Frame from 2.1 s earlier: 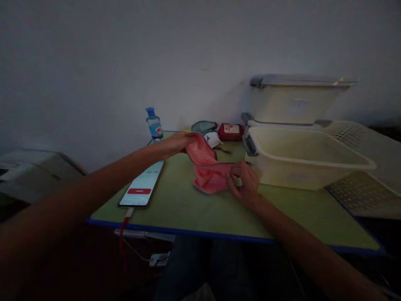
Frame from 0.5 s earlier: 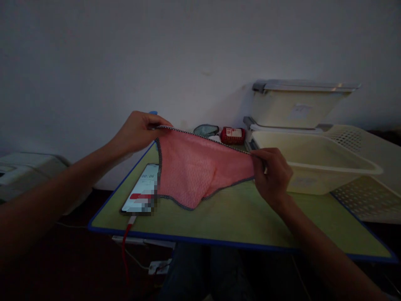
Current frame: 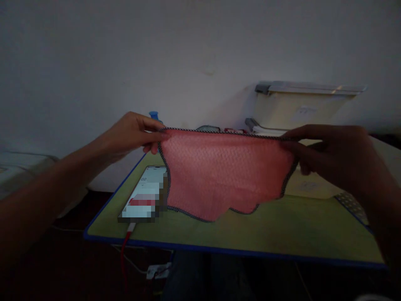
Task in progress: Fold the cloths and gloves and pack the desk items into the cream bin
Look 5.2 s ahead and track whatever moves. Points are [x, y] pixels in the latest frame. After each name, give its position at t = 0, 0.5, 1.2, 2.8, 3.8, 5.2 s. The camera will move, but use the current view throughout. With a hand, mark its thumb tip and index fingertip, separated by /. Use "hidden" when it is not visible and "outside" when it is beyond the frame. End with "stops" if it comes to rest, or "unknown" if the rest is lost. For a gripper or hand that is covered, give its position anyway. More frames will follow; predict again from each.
pink cloth with grey trim: [222, 171] [233, 131] [222, 201] [225, 214] [220, 206] [218, 204]
right hand: [277, 141]/[277, 144] [304, 155]/[294, 147] [275, 230]/[262, 225] [303, 229]/[291, 226] [255, 191]/[247, 187] [252, 190]/[244, 192]

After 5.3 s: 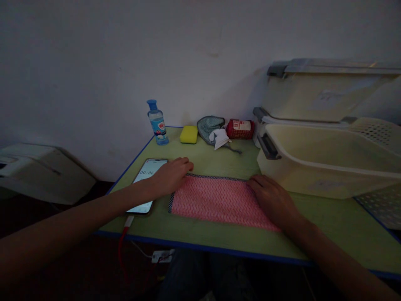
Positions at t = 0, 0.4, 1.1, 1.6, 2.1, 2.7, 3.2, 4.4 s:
smartphone with red charging cable: [145, 180] [149, 184] [154, 169] [150, 169] stops
left hand: [185, 175]/[191, 172] [157, 209]/[151, 168] [161, 187]/[154, 153] [212, 197]/[220, 180] [217, 204]/[219, 181] [210, 206]/[217, 185] [209, 207]/[216, 184] [222, 202]/[229, 185]
right hand: [257, 187]/[248, 189] [257, 187]/[248, 188] [256, 187]/[247, 188] [235, 195]/[219, 182] [223, 199]/[217, 181] [232, 206]/[228, 184] [234, 206]/[229, 184] [255, 187]/[240, 178]

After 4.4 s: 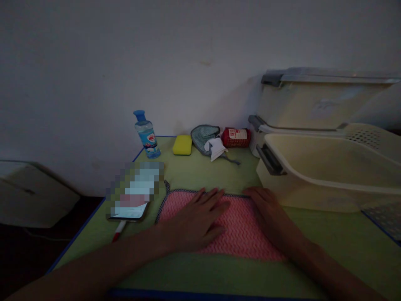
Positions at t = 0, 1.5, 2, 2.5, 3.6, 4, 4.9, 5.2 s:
left hand: [224, 227]/[230, 205] [222, 228]/[227, 203] [221, 226]/[226, 201] [221, 225]/[226, 200] [203, 196]/[209, 196] [206, 191]/[206, 200] [207, 197]/[195, 205] [205, 197]/[198, 204]
right hand: [259, 205]/[241, 194] [256, 202]/[242, 199] [257, 202]/[246, 202] [258, 203]/[243, 200] [258, 202]/[246, 199] [258, 198]/[248, 203] [254, 201]/[249, 211] [253, 202]/[248, 208]

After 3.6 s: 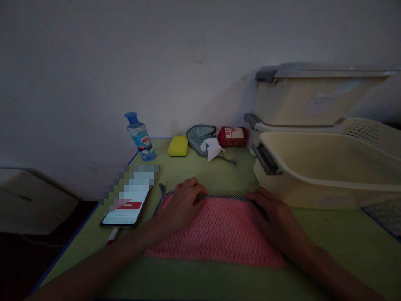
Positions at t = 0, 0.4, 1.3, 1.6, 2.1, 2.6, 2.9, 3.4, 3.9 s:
left hand: [199, 198]/[205, 198] [201, 193]/[201, 202] [202, 199]/[190, 208] [201, 199]/[193, 207] [200, 198]/[196, 204] [201, 197]/[200, 198] [200, 197]/[199, 200] [196, 196]/[197, 202] [201, 198]/[200, 202]
right hand: [254, 202]/[242, 200] [254, 199]/[244, 204] [250, 202]/[246, 212] [250, 203]/[245, 209] [250, 202]/[246, 208] [247, 203]/[242, 201] [248, 205]/[246, 208] [249, 205]/[253, 209] [250, 204]/[258, 209]

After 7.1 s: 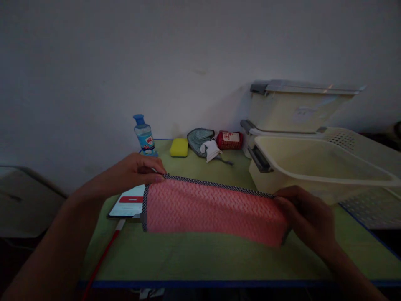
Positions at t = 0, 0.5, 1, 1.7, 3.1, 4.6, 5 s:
pink cloth with grey trim: [215, 210] [217, 226] [218, 228] [219, 226] [217, 227] [214, 210] [215, 211]
left hand: [164, 178]/[163, 183] [176, 195]/[177, 196] [209, 211]/[221, 208] [206, 234]/[221, 207] [210, 251]/[223, 208] unknown
right hand: [274, 193]/[274, 200] [254, 203]/[253, 207] [242, 214]/[221, 208] [235, 246]/[221, 209] [234, 220]/[215, 216] [226, 223]/[217, 197] [231, 223]/[223, 197]

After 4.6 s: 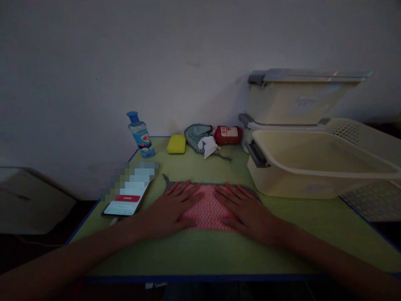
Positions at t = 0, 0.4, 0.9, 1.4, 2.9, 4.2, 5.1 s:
pink cloth with grey trim: [211, 207] [212, 207] [212, 207] [212, 206] [212, 186] [208, 183] [207, 186]
right hand: [222, 220]/[214, 194] [228, 219]/[220, 194] [253, 233]/[237, 206] [277, 221]/[256, 212] [220, 195]/[217, 173] [198, 229]/[191, 208] [200, 230]/[193, 213]

